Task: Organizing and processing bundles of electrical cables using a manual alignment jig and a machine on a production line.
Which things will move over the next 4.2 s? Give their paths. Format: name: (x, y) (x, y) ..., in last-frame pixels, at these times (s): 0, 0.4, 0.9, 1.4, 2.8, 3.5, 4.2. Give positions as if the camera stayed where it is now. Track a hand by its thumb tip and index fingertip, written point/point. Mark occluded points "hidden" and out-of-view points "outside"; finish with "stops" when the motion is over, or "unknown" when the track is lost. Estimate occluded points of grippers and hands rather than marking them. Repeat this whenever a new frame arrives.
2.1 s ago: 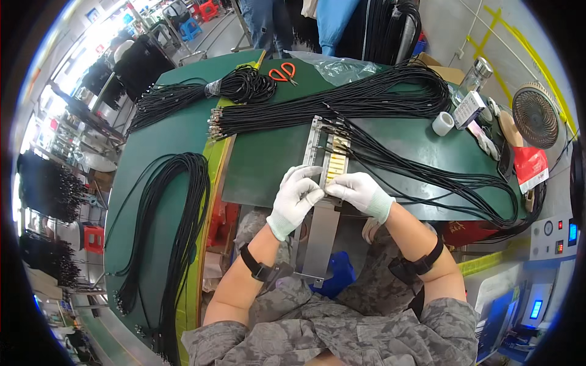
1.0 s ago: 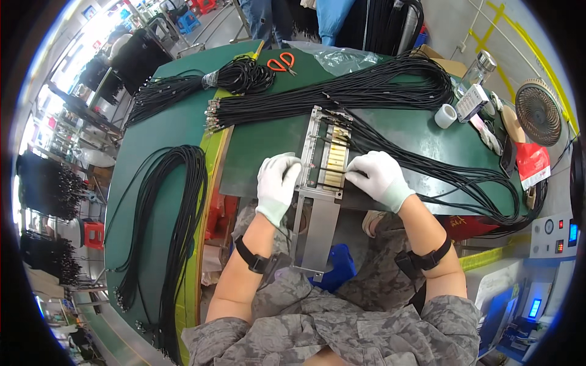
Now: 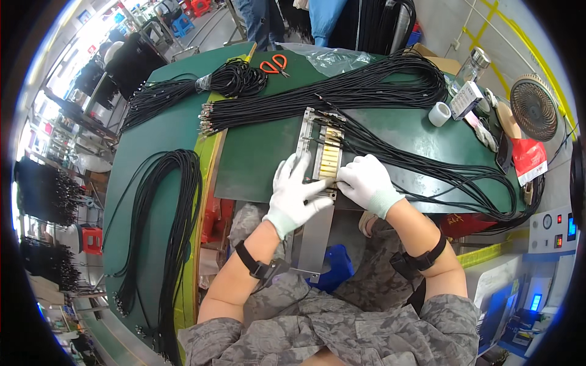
black cable with metal connector: (333, 182) (346, 186) hidden hidden hidden hidden hidden
black cable with metal connector: hidden (351, 148) (323, 177) (330, 170) (333, 178) (348, 179) hidden
black cable with metal connector: hidden hidden hidden hidden hidden (341, 144) (321, 170)
left hand: (326, 195)/(326, 181) (325, 192)/(326, 178) (320, 178)/(312, 177) (297, 163)/(295, 163) (325, 188)/(325, 177) (324, 186)/(327, 173) (305, 167)/(301, 167)
right hand: (342, 184)/(344, 181) (355, 155)/(362, 150) (323, 187)/(326, 180) (341, 176)/(344, 173) (343, 181)/(345, 176) (349, 152)/(351, 147) (328, 177)/(328, 170)

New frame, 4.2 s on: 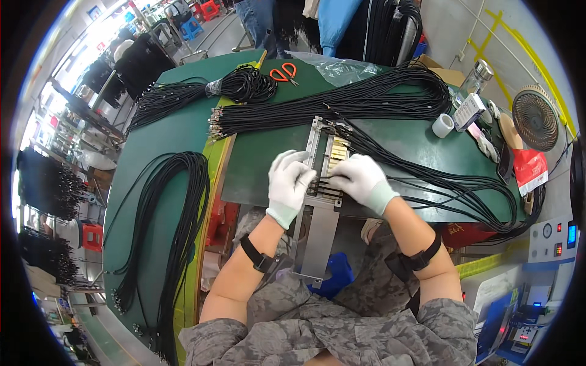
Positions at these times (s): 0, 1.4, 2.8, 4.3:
black cable with metal connector: hidden (345, 164) (337, 173) hidden
left hand: (312, 174)/(308, 174) (327, 180)/(323, 172) (304, 162)/(305, 158) (318, 169)/(314, 167)
right hand: (334, 184)/(334, 177) (352, 168)/(354, 162) (347, 176)/(346, 172) (337, 174)/(340, 168)

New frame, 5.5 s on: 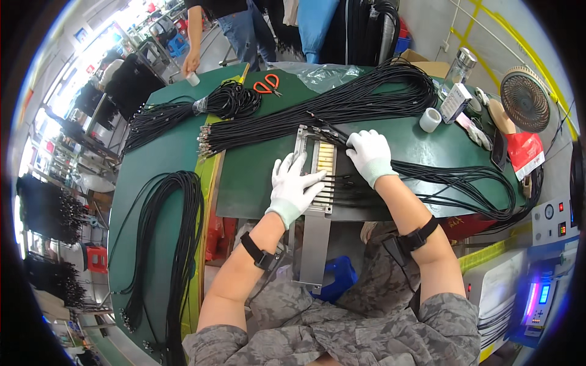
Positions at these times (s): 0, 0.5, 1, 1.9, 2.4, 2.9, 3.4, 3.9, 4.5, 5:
black cable with metal connector: (346, 139) (346, 142) (320, 172) (334, 166) (333, 165) (340, 169) hidden hidden hidden hidden
black cable with metal connector: hidden hidden hidden hidden hidden (341, 137) (337, 154) (314, 160) (341, 150) (320, 157)
left hand: (322, 185)/(323, 172) (316, 176)/(316, 168) (310, 171)/(308, 169) (291, 164)/(292, 162) (297, 165)/(299, 161) (322, 182)/(322, 169) (304, 157)/(304, 154) (302, 160)/(301, 156) (314, 150)/(312, 153) (287, 161)/(287, 160)
right hand: (349, 149)/(352, 144) (350, 149)/(353, 145) (324, 177)/(326, 166) (346, 165)/(346, 162) (345, 165)/(345, 163) (345, 155)/(345, 148) (351, 154)/(354, 151) (329, 163)/(328, 155) (357, 154)/(353, 149) (337, 159)/(333, 153)

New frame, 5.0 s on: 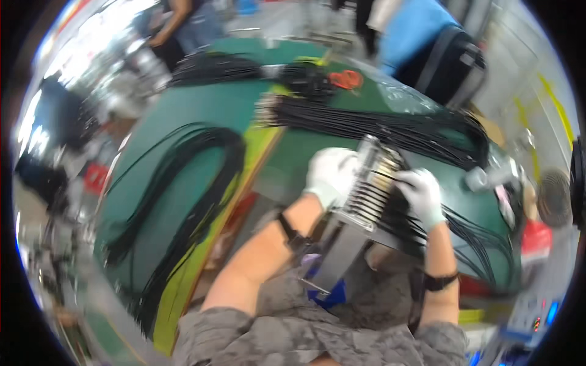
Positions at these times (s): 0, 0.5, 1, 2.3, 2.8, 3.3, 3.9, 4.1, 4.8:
black cable with metal connector: hidden hidden hidden (395, 182) (401, 183) (400, 187) (408, 194) (408, 194) hidden
black cable with metal connector: hidden hidden hidden hidden hidden hidden (414, 171) (414, 172) (387, 183)
left hand: (356, 166)/(355, 165) (364, 168)/(366, 163) (372, 174)/(376, 169) (368, 165)/(361, 167) (365, 162)/(364, 162) (383, 188)/(386, 178) (383, 194)/(387, 184) (383, 195)/(386, 185) (374, 177)/(370, 175)
right hand: (401, 186)/(401, 179) (409, 190)/(407, 187) (405, 191)/(403, 186) (402, 188)/(404, 184) (408, 188)/(411, 191) (404, 191)/(406, 192) (414, 179)/(420, 173) (416, 180)/(421, 175) (392, 190)/(395, 180)

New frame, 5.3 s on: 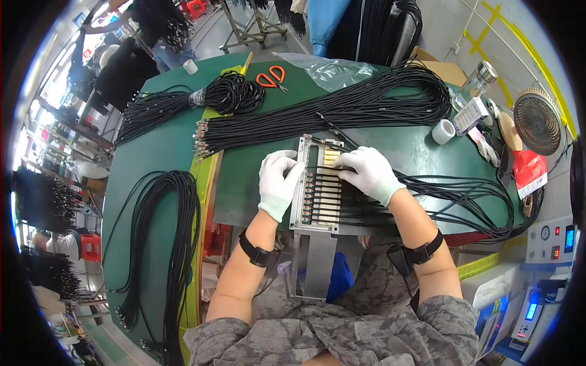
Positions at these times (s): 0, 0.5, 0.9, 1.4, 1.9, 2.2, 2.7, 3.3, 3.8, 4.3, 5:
black cable with metal connector: (331, 167) (337, 168) (337, 169) (352, 172) hidden hidden hidden hidden hidden hidden hidden
black cable with metal connector: hidden hidden hidden (355, 141) (324, 171) (332, 162) (336, 162) (342, 165) hidden hidden hidden
black cable with metal connector: hidden hidden hidden hidden hidden hidden hidden (347, 148) (335, 160) (324, 160) (338, 156)
left hand: (301, 167)/(295, 171) (295, 161)/(297, 157) (316, 174)/(317, 163) (319, 173)/(317, 164) (314, 169)/(311, 169) (302, 162)/(300, 161) (298, 158)/(299, 156) (327, 178)/(327, 163) (313, 164)/(307, 162) (308, 161)/(304, 162) (295, 154)/(297, 153)
right hand: (342, 175)/(341, 166) (351, 170)/(351, 168) (345, 173)/(346, 169) (361, 147)/(366, 145) (331, 172)/(330, 164) (343, 168)/(343, 163) (347, 164)/(349, 163) (350, 153)/(354, 150) (343, 162)/(346, 159) (334, 167)/(336, 161) (348, 158)/(353, 156)

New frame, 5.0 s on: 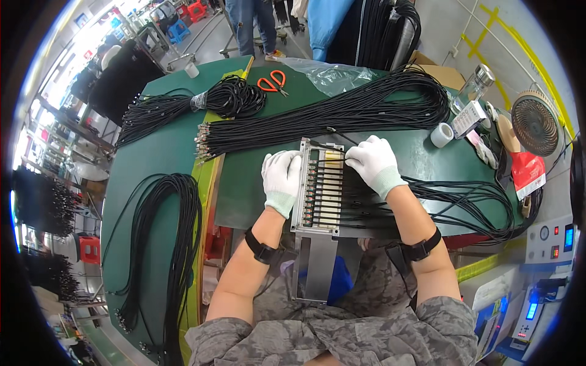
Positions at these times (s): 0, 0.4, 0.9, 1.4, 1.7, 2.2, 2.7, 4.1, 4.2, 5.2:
black cable with metal connector: hidden hidden (341, 154) (333, 159) (326, 163) (334, 155) (335, 157) (337, 159) (337, 159) hidden
left hand: (297, 157)/(298, 157) (326, 174)/(326, 160) (315, 165)/(314, 161) (305, 159)/(300, 160) (310, 162)/(306, 162) (300, 156)/(300, 151) (326, 172)/(325, 157) (297, 153)/(297, 150) stops
right hand: (349, 161)/(354, 160) (346, 162)/(350, 159) (349, 155)/(352, 151) (338, 166)/(338, 159) (335, 167)/(334, 161) (345, 157)/(344, 154) (343, 152)/(345, 149) (345, 155)/(347, 152) (346, 154)/(348, 151) (342, 156)/(334, 154)

